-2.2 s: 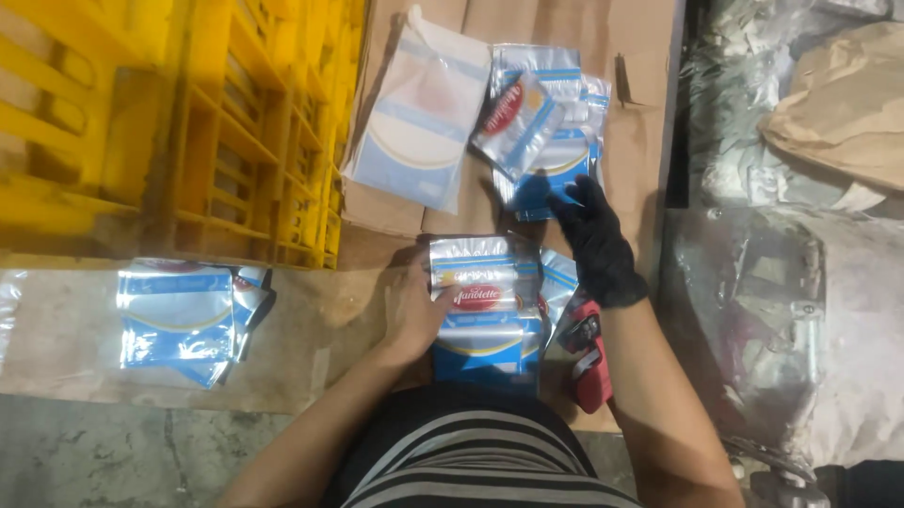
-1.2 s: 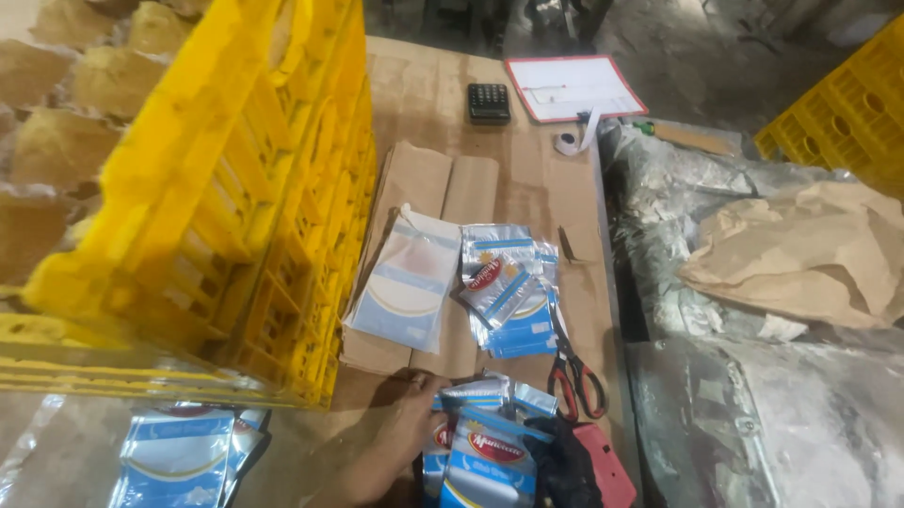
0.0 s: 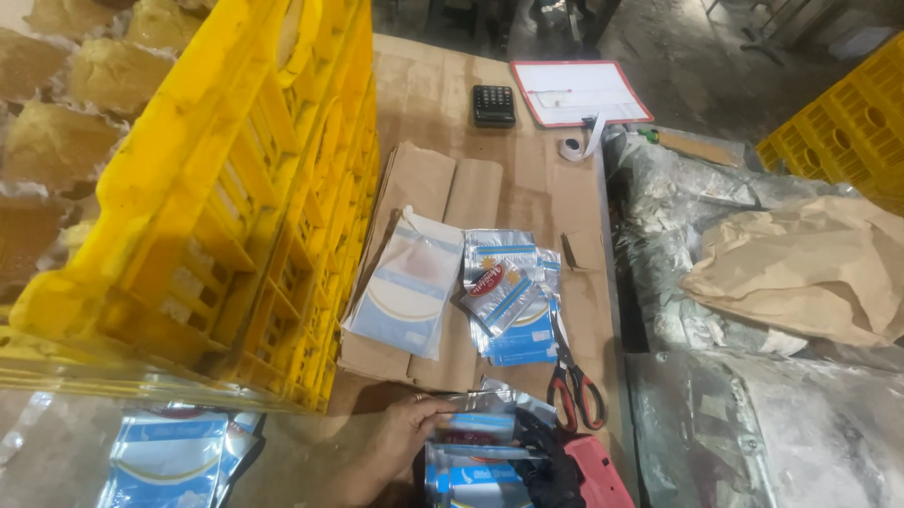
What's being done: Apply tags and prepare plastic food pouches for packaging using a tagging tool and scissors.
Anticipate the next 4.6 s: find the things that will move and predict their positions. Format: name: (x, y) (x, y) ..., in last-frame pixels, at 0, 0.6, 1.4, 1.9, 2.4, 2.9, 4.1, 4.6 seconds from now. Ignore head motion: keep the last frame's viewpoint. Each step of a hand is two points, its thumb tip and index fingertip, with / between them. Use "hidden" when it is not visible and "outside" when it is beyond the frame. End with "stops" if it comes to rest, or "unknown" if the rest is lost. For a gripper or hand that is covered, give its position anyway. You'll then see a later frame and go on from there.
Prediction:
bunch of blue and silver pouches: (483, 468) (495, 466) (494, 430) (479, 437) (461, 434) (463, 476) (480, 491) (481, 486)
left hand: (441, 421)/(453, 403) (453, 410)/(457, 400) (485, 386)/(472, 351) (433, 447)/(437, 416) (412, 424)/(405, 404) (413, 469)/(423, 456) (440, 487)/(449, 473) (434, 473)/(442, 471)
right hand: (524, 446)/(525, 433) (535, 434)/(541, 420) (528, 398)/(547, 365) (531, 431)/(529, 420) (514, 433)/(520, 417) (519, 479)/(533, 435) (538, 485)/(536, 442) (543, 494)/(553, 436)

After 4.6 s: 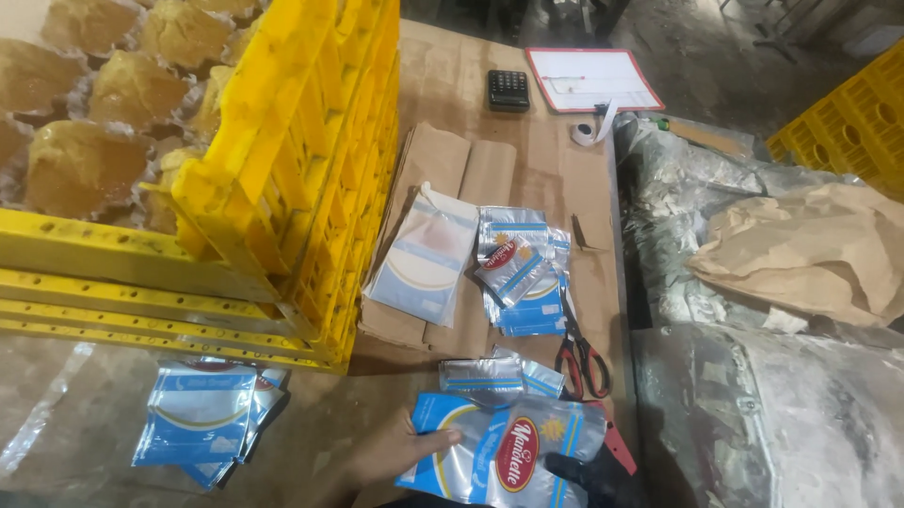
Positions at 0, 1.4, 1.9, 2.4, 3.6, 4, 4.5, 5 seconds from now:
bunch of blue and silver pouches: (497, 452) (507, 437) (478, 401) (469, 324) (440, 224) (493, 275) (490, 268) (489, 261)
red and black scissors: (576, 347) (576, 347) (576, 347) (590, 338) (560, 349) (545, 343) stops
left hand: (455, 437)/(461, 435) (465, 414)/(476, 393) (435, 395)/(432, 400) (427, 331)/(420, 341) (400, 257)/(386, 243) (442, 286)/(442, 280) (440, 279)/(443, 276) (438, 276)/(441, 271)
right hand: (554, 460)/(564, 410) (562, 448)/(565, 409) (590, 448)/(592, 443) (573, 354)/(576, 358) (566, 378)/(544, 365) (555, 374)/(532, 355) (557, 377)/(533, 350) (549, 378)/(528, 368)

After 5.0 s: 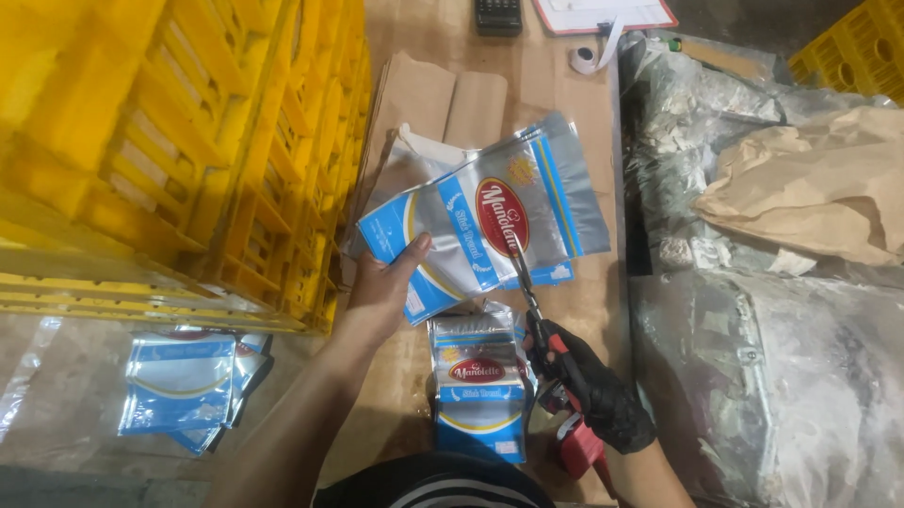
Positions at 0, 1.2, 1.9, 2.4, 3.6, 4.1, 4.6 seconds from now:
bunch of blue and silver pouches: (482, 223) (501, 235) (514, 253) (514, 270) (519, 293) (514, 296) (511, 302)
red and black scissors: (538, 319) (544, 326) (552, 333) (552, 341) (566, 350) (563, 352) (561, 358)
left hand: (424, 240)/(428, 234) (441, 251)/(445, 247) (452, 265)/(457, 255) (469, 240)/(437, 195) (507, 278)/(544, 236) (510, 283)/(548, 244) (513, 291)/(549, 252)
right hand: (546, 352)/(524, 340) (562, 341)/(528, 344) (564, 358)/(535, 344) (568, 373)/(538, 355) (595, 391)/(555, 366) (596, 388)/(558, 382) (594, 404)/(557, 380)

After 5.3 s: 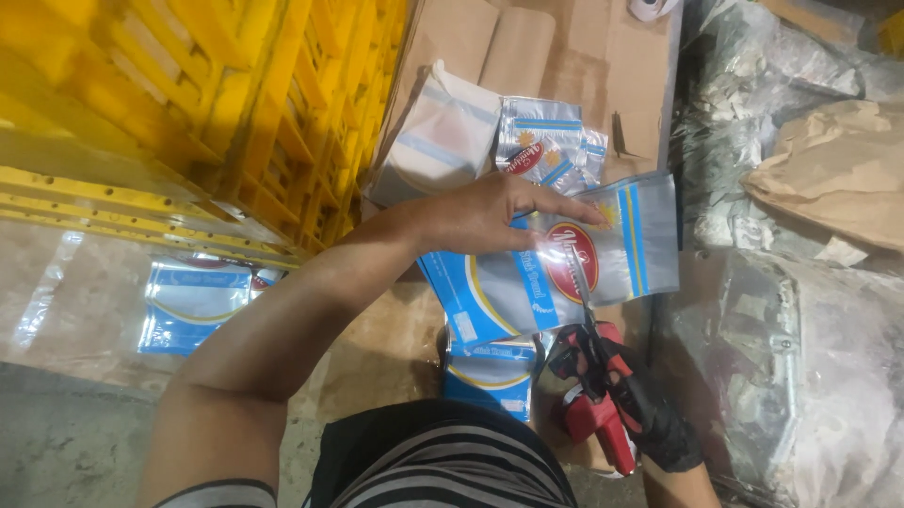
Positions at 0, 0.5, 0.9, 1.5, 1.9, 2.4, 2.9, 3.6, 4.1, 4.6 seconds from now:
bunch of blue and silver pouches: (545, 265) (551, 280) (553, 287) (551, 302) (554, 312) (553, 320) (545, 337) (519, 361) (485, 307) (394, 343)
red and black scissors: (589, 319) (592, 328) (592, 337) (593, 343) (600, 357) (601, 365) (598, 369) (585, 354) (582, 311) (560, 325)
bunch of silver pouch top pieces: hidden hidden hidden hidden hidden hidden hidden (622, 347) (537, 232) (452, 249)
left hand: (538, 250)/(600, 221) (533, 262)/(608, 237) (539, 271)/(613, 243) (545, 288)/(612, 249) (549, 303)/(608, 249) (544, 306)/(596, 254) (546, 321)/(592, 277) (544, 330)/(581, 300) (501, 270)/(524, 234) (417, 304)/(437, 259)
right hand: (615, 375)/(573, 343) (615, 382)/(583, 350) (611, 385)/(590, 352) (599, 395)/(597, 360) (603, 396)/(597, 372) (601, 406)/(605, 374) (600, 481)/(602, 449) (579, 425)/(590, 383) (597, 351)/(569, 338) (583, 356)/(552, 336)

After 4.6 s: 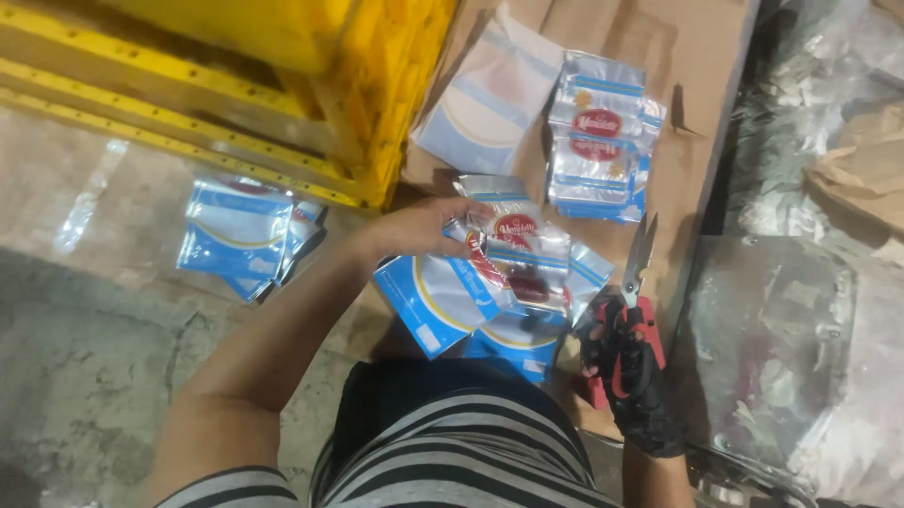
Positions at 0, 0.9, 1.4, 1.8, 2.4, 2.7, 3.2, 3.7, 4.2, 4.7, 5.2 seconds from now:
bunch of blue and silver pouches: (441, 294) (389, 273) (251, 239) (271, 231) stops
bunch of blue and silver pouches: (523, 313) (523, 313) (523, 313) (523, 313) (521, 315) (524, 307) (517, 312) (521, 301) (555, 294) (644, 306) (604, 341)
red and black scissors: (630, 299) (618, 287) (630, 265) (656, 239) stops
bunch of silver pouch top pieces: (500, 209) (543, 208) (543, 208) (543, 208) (543, 208) (543, 208) (543, 208) (543, 208) (543, 208) (553, 195) (586, 196)
left hand: (468, 258)/(494, 215) (398, 237)/(403, 184) (215, 195)/(184, 153) (418, 279)/(410, 235) (516, 270)/(498, 246) (507, 261)/(503, 252) (509, 262)/(497, 255) (503, 255)/(495, 235) (528, 251)/(533, 250) (524, 239)/(497, 211) (532, 240)/(519, 191)
right hand: (639, 335)/(604, 311) (616, 320)/(596, 305) (607, 284)/(616, 299) (650, 252)/(655, 275) (591, 285)/(580, 278) (564, 297)/(568, 294) (584, 285)/(593, 275) (602, 252)/(591, 230) (597, 284)/(595, 269) (640, 304)/(656, 284) (640, 344)/(639, 326)

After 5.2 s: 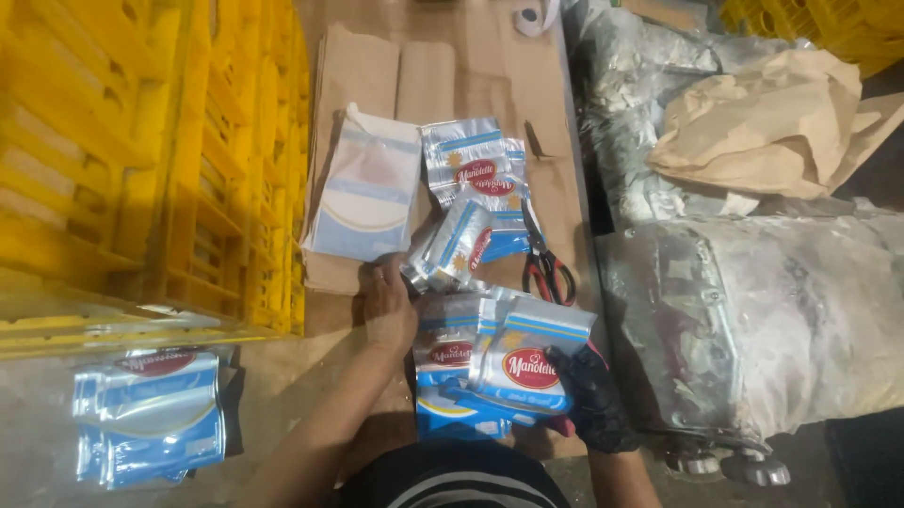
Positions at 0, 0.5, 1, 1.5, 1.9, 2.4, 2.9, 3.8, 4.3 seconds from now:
bunch of blue and silver pouches: (528, 361) (530, 364) (501, 350) (504, 369) (487, 377) (499, 377) (509, 391) (529, 396) (511, 394)
left hand: (430, 296)/(400, 258) (410, 321)/(391, 289) (433, 310)/(440, 300) (510, 376)/(510, 354) (441, 380)/(440, 368) (442, 351)/(446, 342) (456, 373)/(468, 325) (465, 391)/(469, 386) (454, 379)/(466, 369)
right hand: (553, 357)/(549, 338) (552, 356)/(549, 334) (522, 371)/(520, 342) (531, 377)/(534, 339) (553, 395)/(547, 385) (548, 389)/(557, 362) (555, 407)/(556, 376) (588, 433)/(567, 393) (558, 400)/(554, 366)

